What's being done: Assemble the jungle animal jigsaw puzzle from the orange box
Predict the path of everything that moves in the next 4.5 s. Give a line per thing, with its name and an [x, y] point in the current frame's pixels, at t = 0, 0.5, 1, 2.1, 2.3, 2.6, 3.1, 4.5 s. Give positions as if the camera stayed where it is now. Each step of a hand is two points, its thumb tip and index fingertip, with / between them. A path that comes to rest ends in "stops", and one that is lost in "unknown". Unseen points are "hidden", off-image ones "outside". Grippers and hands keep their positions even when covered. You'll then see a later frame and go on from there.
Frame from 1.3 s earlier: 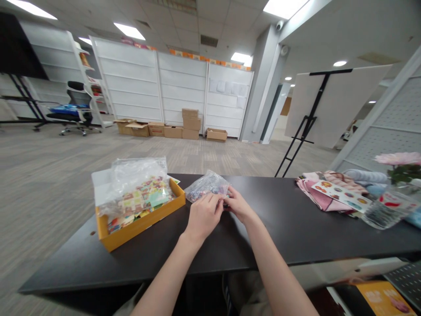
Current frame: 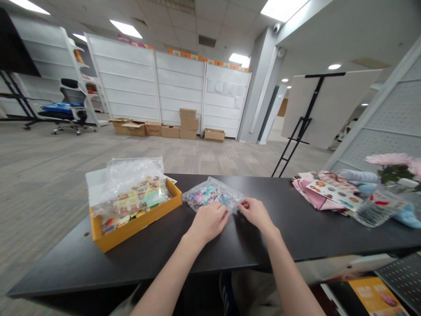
clear zip bag of puzzle pieces: [211, 195] [215, 197] [221, 193] [254, 202] [255, 197] [252, 198] [250, 199] [318, 200]
left hand: [227, 214]/[227, 214] [220, 227]/[221, 217] [228, 207]/[229, 210] [213, 178]/[215, 181] [233, 193]/[228, 185] [238, 202]/[230, 192] [234, 198]/[229, 194] [214, 204]/[211, 199]
right hand: [238, 204]/[239, 207] [238, 199]/[240, 199] [242, 201]/[241, 191] [252, 188]/[250, 192] [254, 185]/[253, 189] [254, 186]/[253, 192] [253, 196]/[249, 193] [325, 205]/[336, 203]

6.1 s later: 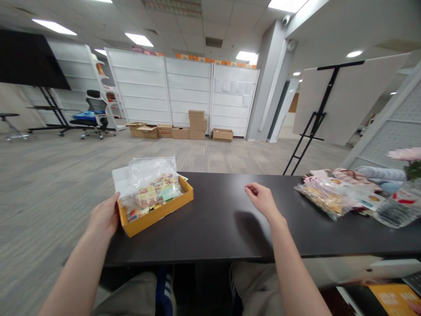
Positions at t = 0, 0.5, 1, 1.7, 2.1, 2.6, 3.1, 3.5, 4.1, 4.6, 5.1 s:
orange puzzle box: [155, 207] [176, 208] [200, 210] [226, 216] [226, 216] [226, 212] [227, 212] [227, 212] [228, 212] [227, 208] [223, 191]
bunch of clear plastic puzzle bags: [152, 185] [152, 185] [152, 185] [223, 191] [224, 192] [311, 182] [333, 191] stops
right hand: [246, 189]/[244, 190] [234, 191]/[233, 193] [248, 183]/[245, 186] [233, 193]/[238, 195] [232, 191]/[228, 190] [315, 184]/[316, 187] [343, 196]/[367, 198] [303, 192]/[301, 192] [275, 194]/[274, 196] [249, 196]/[247, 196] [237, 185]/[237, 186]

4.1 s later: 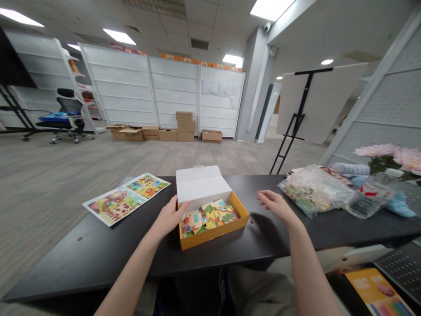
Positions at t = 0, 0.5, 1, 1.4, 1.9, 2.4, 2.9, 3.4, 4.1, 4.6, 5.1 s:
orange puzzle box: [211, 217] [210, 213] [207, 195] [209, 191] [207, 191] [207, 191] [204, 188] stops
stack of orange lion puzzle pieces: hidden hidden hidden hidden [218, 188] [218, 186] [220, 179] [225, 173] [224, 191] [222, 214] [222, 217]
yellow puzzle piece: hidden hidden hidden hidden hidden hidden hidden [218, 186] [209, 218] [205, 226] [201, 224]
left hand: [189, 201]/[186, 197] [207, 235]/[205, 223] [194, 209]/[193, 208] [196, 202]/[196, 202] [196, 202]/[195, 204] [196, 202]/[195, 203] [195, 201]/[195, 197] [201, 197]/[198, 191] [207, 208]/[208, 203] [205, 218]/[208, 215] [200, 218]/[202, 214]
right hand: [258, 195]/[258, 196] [233, 198]/[232, 198] [222, 188]/[222, 188] [215, 194]/[220, 192] [215, 196]/[218, 190] [216, 190]/[218, 187] [220, 180]/[224, 177] [229, 173]/[233, 172] [226, 187]/[229, 185] [220, 212]/[223, 211] [221, 214]/[226, 210]

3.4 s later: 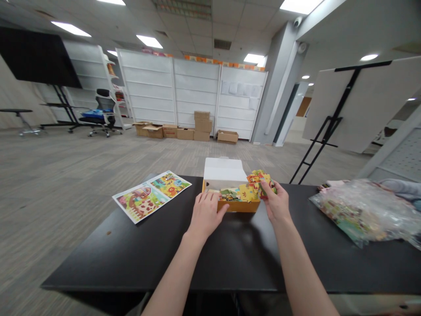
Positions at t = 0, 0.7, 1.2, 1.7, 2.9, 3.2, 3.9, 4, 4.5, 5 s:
orange puzzle box: [230, 194] [229, 193] [229, 193] [229, 193] [230, 194] [227, 192] [235, 197] [235, 199] [236, 201] [240, 202]
stack of orange lion puzzle pieces: [260, 182] [263, 204] [254, 228] [253, 231] [251, 234] stops
yellow puzzle piece: [246, 193] [236, 229] [230, 237] [226, 235] stops
handful of green and orange puzzle pieces: hidden hidden hidden hidden hidden hidden [238, 201] [238, 202] [237, 206] [240, 210]
left hand: [226, 204]/[223, 197] [236, 218]/[236, 213] [230, 229]/[233, 225] [224, 227]/[226, 222] [211, 199]/[206, 195] [208, 192]/[204, 188] [219, 208]/[210, 192] stops
right hand: [261, 180]/[263, 180] [259, 197]/[260, 194] [247, 223]/[249, 222] [248, 225]/[252, 221] [258, 199]/[257, 211] [259, 195]/[257, 210] [243, 194]/[247, 193] [242, 196]/[246, 196] [236, 205]/[239, 202] [244, 212]/[244, 204]

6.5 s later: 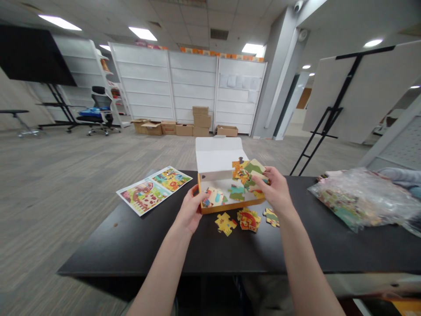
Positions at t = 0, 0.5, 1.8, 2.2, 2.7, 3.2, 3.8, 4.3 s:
orange puzzle box: [227, 186] [204, 173] [243, 184] [249, 188] [227, 180] [208, 172] [209, 173] [238, 184]
handful of green and orange puzzle pieces: [249, 174] [260, 193] hidden hidden [254, 202] stops
handful of cream and blue puzzle pieces: [214, 197] [214, 197] [225, 198] [230, 201] [267, 172] [240, 204] [223, 215] [223, 215]
left hand: [211, 196]/[204, 184] [193, 190]/[187, 182] [226, 194]/[215, 183] [230, 196]/[218, 184] [212, 189]/[203, 181] [199, 185]/[188, 180] [202, 188]/[187, 179] [223, 196]/[209, 180]
right hand: [253, 175]/[258, 172] [262, 191]/[267, 189] [226, 202]/[225, 196] [227, 208]/[231, 202] [260, 174]/[265, 168] [235, 204]/[237, 197] [238, 191]/[236, 190] [242, 197]/[239, 188]

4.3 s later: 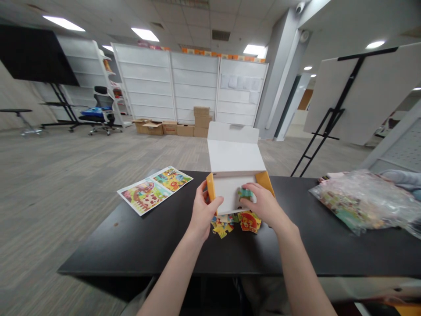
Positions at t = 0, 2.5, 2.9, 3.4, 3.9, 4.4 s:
orange puzzle box: [239, 184] hidden [161, 191] stops
handful of cream and blue puzzle pieces: [223, 219] [223, 219] [223, 219] [225, 214] stops
green and teal puzzle piece: [245, 193] [258, 196] [261, 195] [269, 198] [278, 206] [286, 224]
right hand: [243, 198]/[239, 189] [259, 189]/[258, 187] [262, 188]/[259, 186] [269, 187]/[267, 188] [277, 194]/[274, 196] [275, 210]/[275, 214]

